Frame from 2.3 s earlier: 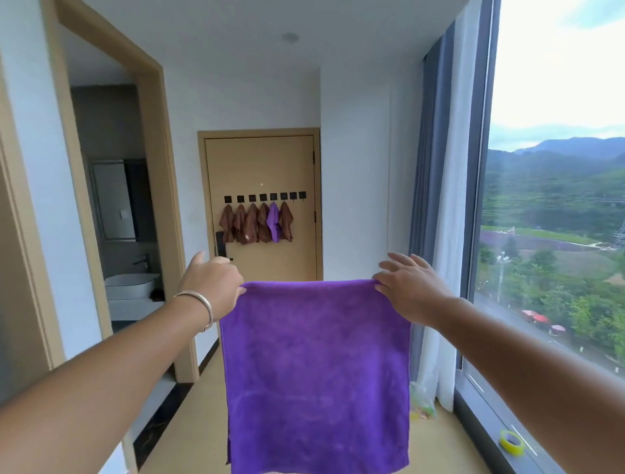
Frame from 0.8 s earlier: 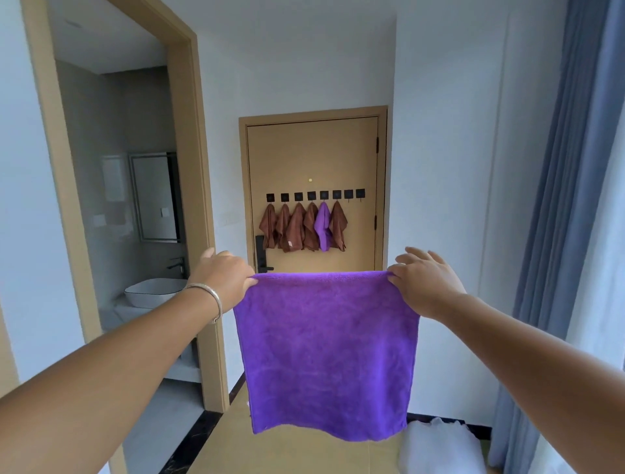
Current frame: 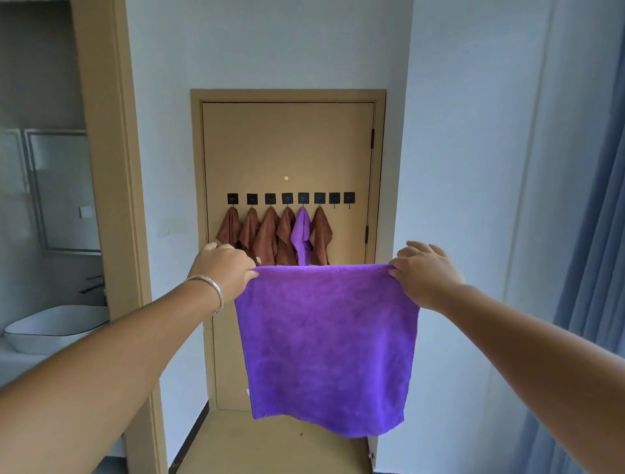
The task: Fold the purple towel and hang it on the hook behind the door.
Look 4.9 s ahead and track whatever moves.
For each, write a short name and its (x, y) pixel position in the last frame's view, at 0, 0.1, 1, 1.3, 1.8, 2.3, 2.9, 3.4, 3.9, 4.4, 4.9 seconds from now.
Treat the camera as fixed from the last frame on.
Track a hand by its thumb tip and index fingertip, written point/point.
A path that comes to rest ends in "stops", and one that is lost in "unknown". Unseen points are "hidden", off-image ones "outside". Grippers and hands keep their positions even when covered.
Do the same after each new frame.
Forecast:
purple towel: (328, 347) (323, 331) (319, 259) (311, 246) (319, 237) (332, 223) (331, 222) (335, 223) (335, 225) (336, 231) (336, 231)
left hand: (256, 263)/(243, 278) (259, 257)/(251, 268) (286, 226)/(279, 232) (288, 213)/(284, 219) (296, 213)/(304, 211) (313, 203)/(326, 198) (318, 207)/(324, 206) (329, 220)/(329, 219) (330, 228)/(325, 225) (332, 233)/(323, 229) (326, 220)/(326, 220)
right hand: (391, 266)/(389, 267) (382, 262)/(382, 264) (349, 224)/(351, 227) (345, 216)/(349, 220) (351, 210)/(353, 214) (349, 206)/(343, 205) (345, 207)/(341, 204) (341, 221)/(336, 211) (343, 222)/(338, 212) (343, 227)/(339, 216) (345, 227)/(343, 218)

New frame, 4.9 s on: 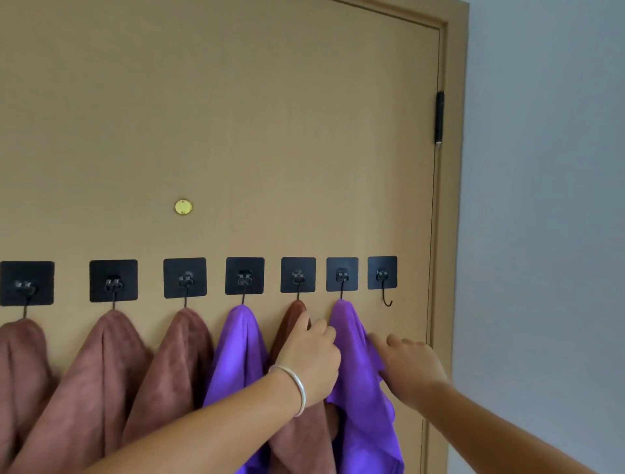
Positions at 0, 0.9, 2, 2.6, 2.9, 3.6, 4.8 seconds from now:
left hand: (331, 355)/(324, 349) outside unknown
right hand: (381, 365)/(372, 332) outside unknown

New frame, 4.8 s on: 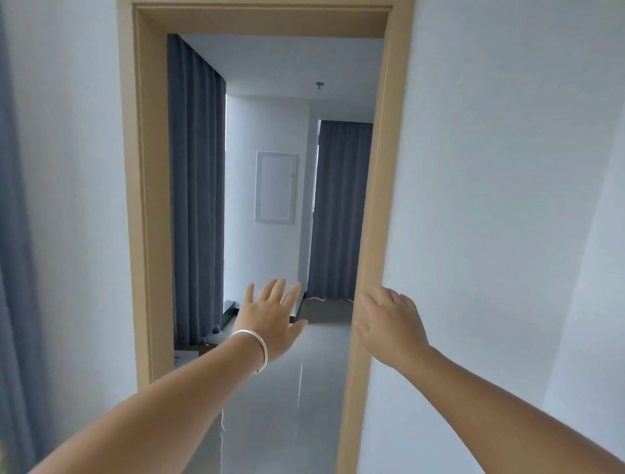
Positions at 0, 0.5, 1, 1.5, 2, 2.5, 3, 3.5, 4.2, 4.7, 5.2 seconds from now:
left hand: (306, 315)/(299, 278) (153, 310)/(136, 281) outside outside outside outside outside outside outside unknown
right hand: (358, 317)/(361, 298) (208, 290)/(207, 272) (36, 354)/(28, 330) outside outside outside outside outside outside outside unknown

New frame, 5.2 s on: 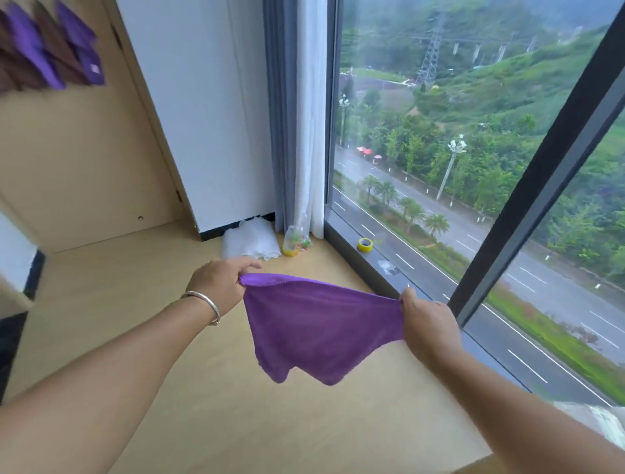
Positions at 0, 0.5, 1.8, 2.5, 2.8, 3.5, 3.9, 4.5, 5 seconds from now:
purple towel: (314, 324) (267, 382) (163, 402) outside outside outside outside outside outside
left hand: (245, 278)/(262, 272) (108, 350)/(110, 366) (46, 419)/(50, 421) outside outside outside outside/(215, 472) (208, 469)/(204, 469) (196, 455)/(195, 442)
right hand: (425, 323)/(411, 312) (339, 271)/(332, 279) (204, 332)/(212, 340) outside outside (264, 433)/(266, 433) (258, 455)/(254, 449) (260, 441)/(260, 434) (261, 410)/(255, 404)

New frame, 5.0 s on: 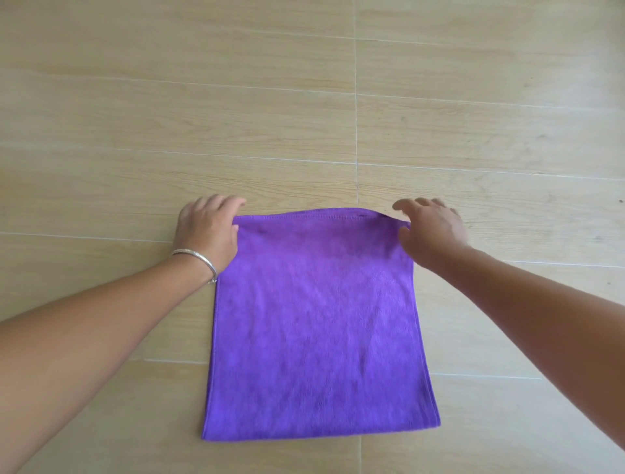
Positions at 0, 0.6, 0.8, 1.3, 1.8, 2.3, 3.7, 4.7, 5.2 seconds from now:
purple towel: (320, 327) (317, 321) (318, 319) (317, 300) hidden hidden hidden hidden hidden
left hand: (234, 229)/(241, 205) (237, 436)/(256, 384) (223, 420)/(244, 376) (199, 387)/(226, 348) unknown
right hand: (405, 230)/(393, 210) (397, 447)/(373, 386) (397, 432)/(372, 381) (417, 399)/(411, 367) unknown

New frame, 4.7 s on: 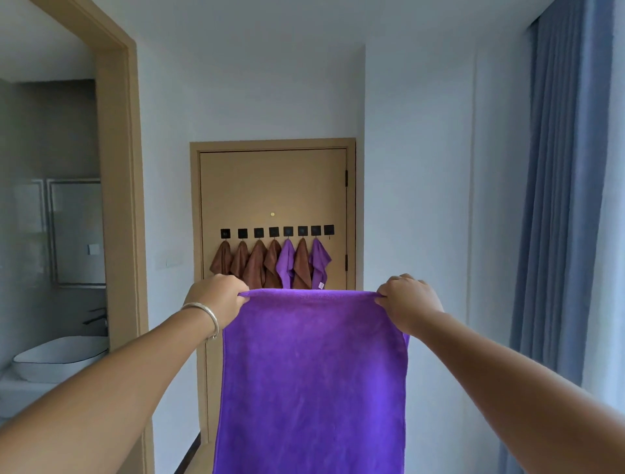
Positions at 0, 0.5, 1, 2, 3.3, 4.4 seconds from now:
purple towel: (312, 383) (325, 336) (309, 300) (317, 268) (327, 261) (333, 262)
left hand: (246, 288)/(237, 306) (276, 278)/(272, 290) (275, 262)/(272, 269) (289, 243)/(297, 241) (318, 242)/(321, 239) (325, 261)/(327, 252)
right hand: (377, 289)/(378, 293) (368, 279)/(369, 284) (340, 260)/(344, 265) (342, 243)/(341, 246) (336, 236)/(336, 240) (337, 246)/(337, 246)

